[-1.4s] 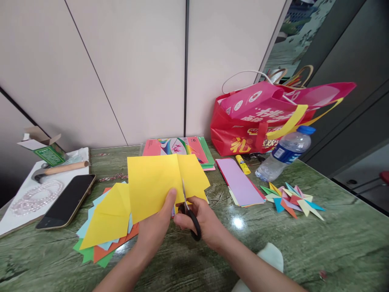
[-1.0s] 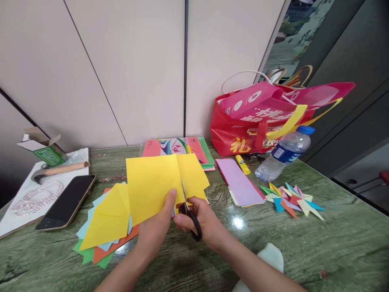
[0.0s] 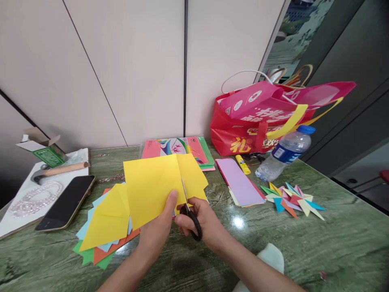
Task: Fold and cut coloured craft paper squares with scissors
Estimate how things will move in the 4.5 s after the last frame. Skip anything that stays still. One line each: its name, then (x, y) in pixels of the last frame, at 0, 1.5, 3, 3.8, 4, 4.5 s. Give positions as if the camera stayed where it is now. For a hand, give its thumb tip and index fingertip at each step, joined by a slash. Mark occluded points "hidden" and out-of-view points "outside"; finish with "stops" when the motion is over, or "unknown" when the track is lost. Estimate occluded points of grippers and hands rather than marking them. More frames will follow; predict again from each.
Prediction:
black-handled scissors: (189, 212) (192, 209) (208, 190) (199, 196) (205, 196) (206, 192)
yellow paper sheet: (154, 188) (158, 188) hidden (140, 243) (169, 188) (160, 180)
right hand: (173, 219)/(178, 214) (176, 216)/(179, 215) (195, 188)/(200, 183) (185, 201)/(189, 197) (196, 188)/(197, 187) (196, 188)/(201, 188)

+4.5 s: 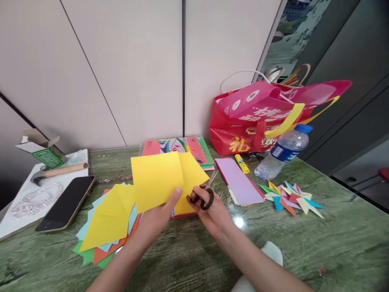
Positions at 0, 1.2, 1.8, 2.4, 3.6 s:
black-handled scissors: (205, 191) (183, 213) stops
yellow paper sheet: (159, 180) hidden (145, 182) stops
right hand: (194, 188)/(200, 187) (171, 225)/(169, 214) (172, 227)/(169, 213) (171, 229)/(170, 213) (172, 239)/(170, 214)

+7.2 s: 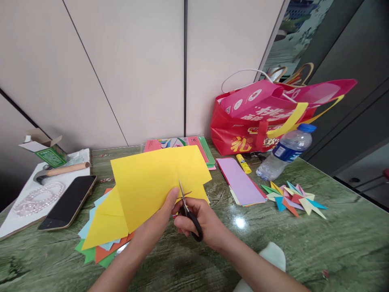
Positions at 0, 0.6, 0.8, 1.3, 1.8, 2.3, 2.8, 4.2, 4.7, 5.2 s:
black-handled scissors: (187, 212) (187, 211) (188, 211) (189, 210) (189, 209) (189, 209) (189, 209) (189, 207) (189, 206) (189, 202)
yellow paper sheet: (148, 186) (148, 186) (151, 187) (152, 187) (152, 187) (153, 188) (154, 188) (152, 188) (153, 184) (154, 179)
left hand: (173, 189)/(170, 183) (173, 188)/(169, 185) (174, 190)/(170, 187) (175, 191)/(171, 189) (175, 191)/(172, 188) (176, 192)/(170, 186) (177, 192)/(170, 184) (177, 192)/(176, 191) unknown
right hand: (173, 221)/(175, 217) (173, 220)/(175, 219) (174, 221)/(175, 216) (175, 221)/(182, 218) (175, 221)/(180, 216) (175, 222)/(183, 220) (174, 224)/(183, 220) (175, 218)/(182, 220) (178, 213)/(180, 219) (179, 203)/(182, 212)

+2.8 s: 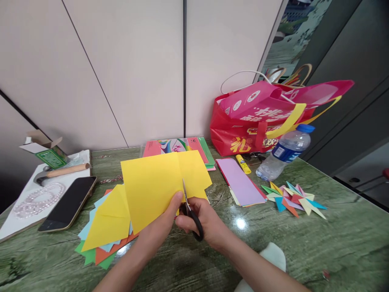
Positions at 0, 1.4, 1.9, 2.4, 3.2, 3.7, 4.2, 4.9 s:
black-handled scissors: (188, 209) (188, 208) (188, 207) (188, 202) (204, 190) stops
yellow paper sheet: (154, 189) (151, 189) (153, 184) (154, 180) (162, 179) (182, 193) stops
small yellow paper offcut: hidden hidden hidden (190, 176) (213, 177) stops
left hand: (176, 193)/(170, 185) (176, 193)/(176, 192) unknown
right hand: (173, 224)/(183, 220) (175, 218)/(181, 220) (177, 214)/(179, 220) (179, 204)/(182, 212) (210, 194)/(204, 185) (208, 188)/(206, 186) (208, 189)/(204, 186) (208, 191)/(202, 185)

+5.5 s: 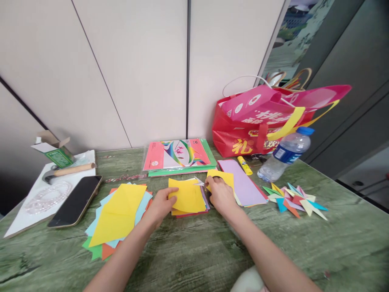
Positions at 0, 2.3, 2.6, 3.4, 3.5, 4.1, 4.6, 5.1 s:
black-handled scissors: (207, 187) (188, 206) (189, 205) (191, 197) (195, 191) (196, 202) (214, 184) (224, 181)
yellow paper sheet: (185, 195) (123, 205) stops
small yellow paper offcut: (221, 178) (186, 194) (186, 194) (186, 194) (186, 194) hidden hidden hidden
yellow paper sheet: hidden hidden hidden hidden hidden (179, 192) (181, 200) (181, 175)
left hand: (178, 198)/(179, 188) (105, 188)/(92, 188) (100, 184)/(76, 189) (119, 167)/(117, 152) (139, 172)/(141, 157) (179, 184)/(178, 179) (179, 192)/(185, 184) (162, 173)/(169, 168)
right hand: (215, 192)/(207, 185) (190, 213)/(184, 206) (190, 213)/(185, 203) (194, 201)/(189, 198) (196, 195)/(193, 193) (190, 202)/(189, 199) (201, 185)/(211, 178) (210, 178)/(218, 177)

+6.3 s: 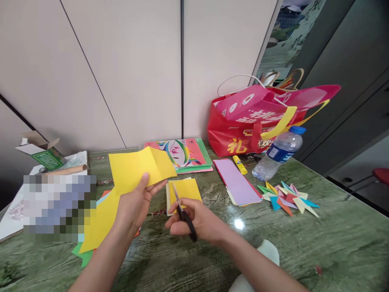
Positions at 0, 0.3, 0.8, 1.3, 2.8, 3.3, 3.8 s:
yellow paper sheet: (139, 170) (147, 172) (149, 175) (152, 177) hidden hidden (148, 179)
left hand: (153, 173)/(147, 162) (160, 176)/(154, 166) unknown
right hand: (171, 232)/(174, 213) (170, 229)/(167, 217) (174, 219)/(172, 209) stops

